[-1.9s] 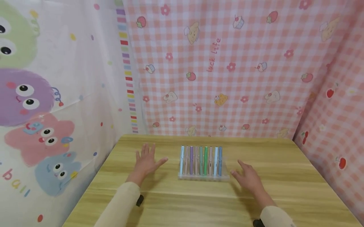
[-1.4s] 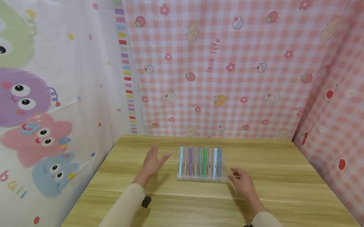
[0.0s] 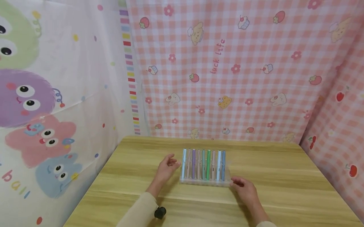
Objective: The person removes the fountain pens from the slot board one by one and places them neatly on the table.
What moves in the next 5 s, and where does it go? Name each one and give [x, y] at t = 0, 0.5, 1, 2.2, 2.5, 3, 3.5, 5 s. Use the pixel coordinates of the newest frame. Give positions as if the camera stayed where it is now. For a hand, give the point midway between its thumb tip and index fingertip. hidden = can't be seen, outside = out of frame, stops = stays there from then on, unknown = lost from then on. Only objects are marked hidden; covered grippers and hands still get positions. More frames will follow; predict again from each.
light blue fountain pen: [184, 164] [184, 164] [184, 164] [184, 164] [184, 164] [183, 161] [179, 157] [162, 159]
left hand: [176, 156] [180, 161] [183, 164] [184, 165] [184, 164] [183, 161] [179, 156] [164, 157]

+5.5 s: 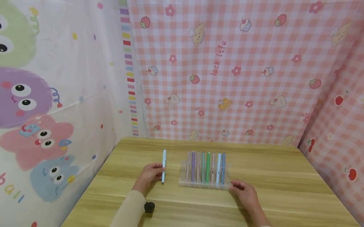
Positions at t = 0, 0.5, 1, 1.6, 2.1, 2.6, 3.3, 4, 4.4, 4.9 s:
light blue fountain pen: [164, 166] [163, 168] [163, 167] [162, 168] [163, 170] [166, 173] stops
left hand: [165, 166] [166, 168] [166, 168] [167, 168] [166, 169] [165, 169] [169, 162] [177, 161] [180, 163] [182, 164]

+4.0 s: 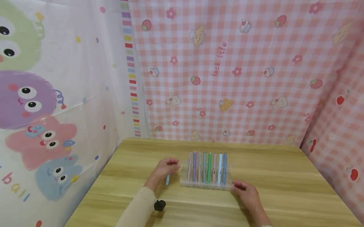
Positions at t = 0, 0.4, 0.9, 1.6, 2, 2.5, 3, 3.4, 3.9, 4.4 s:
pale pink fountain pen: [190, 166] [190, 166] [190, 166] [190, 166] [190, 167] [190, 167] [190, 167] [190, 166] [188, 163] [184, 159]
left hand: [178, 161] [181, 163] [184, 165] [188, 167] [189, 168] [189, 167] [189, 167] [189, 167] [188, 164] [184, 159]

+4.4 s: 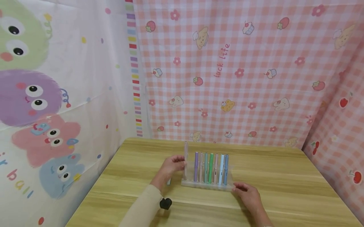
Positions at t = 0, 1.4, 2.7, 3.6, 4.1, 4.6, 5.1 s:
pale pink fountain pen: [186, 159] [164, 162] [165, 169] [165, 170] [165, 171] stops
left hand: [186, 159] [164, 161] [166, 167] [166, 168] [167, 169] [166, 168] [167, 164]

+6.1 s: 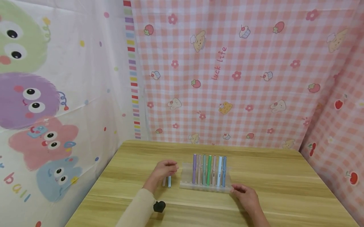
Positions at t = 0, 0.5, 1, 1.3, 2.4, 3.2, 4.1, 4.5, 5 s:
purple fountain pen: [195, 169] [195, 169] [195, 169] [195, 169] [194, 167] [181, 157] [158, 162] [158, 166] [159, 170]
left hand: [177, 163] [185, 168] [192, 171] [193, 172] [194, 170] [181, 159] [159, 163] [159, 167] [160, 169]

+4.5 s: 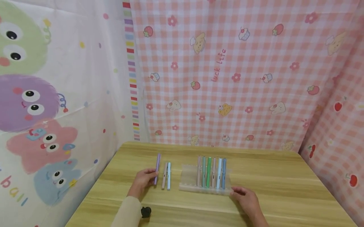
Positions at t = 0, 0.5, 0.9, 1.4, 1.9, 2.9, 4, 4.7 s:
left hand: [158, 169] [159, 171] [160, 172] [160, 173] [161, 174] [165, 163] [180, 166] [191, 169]

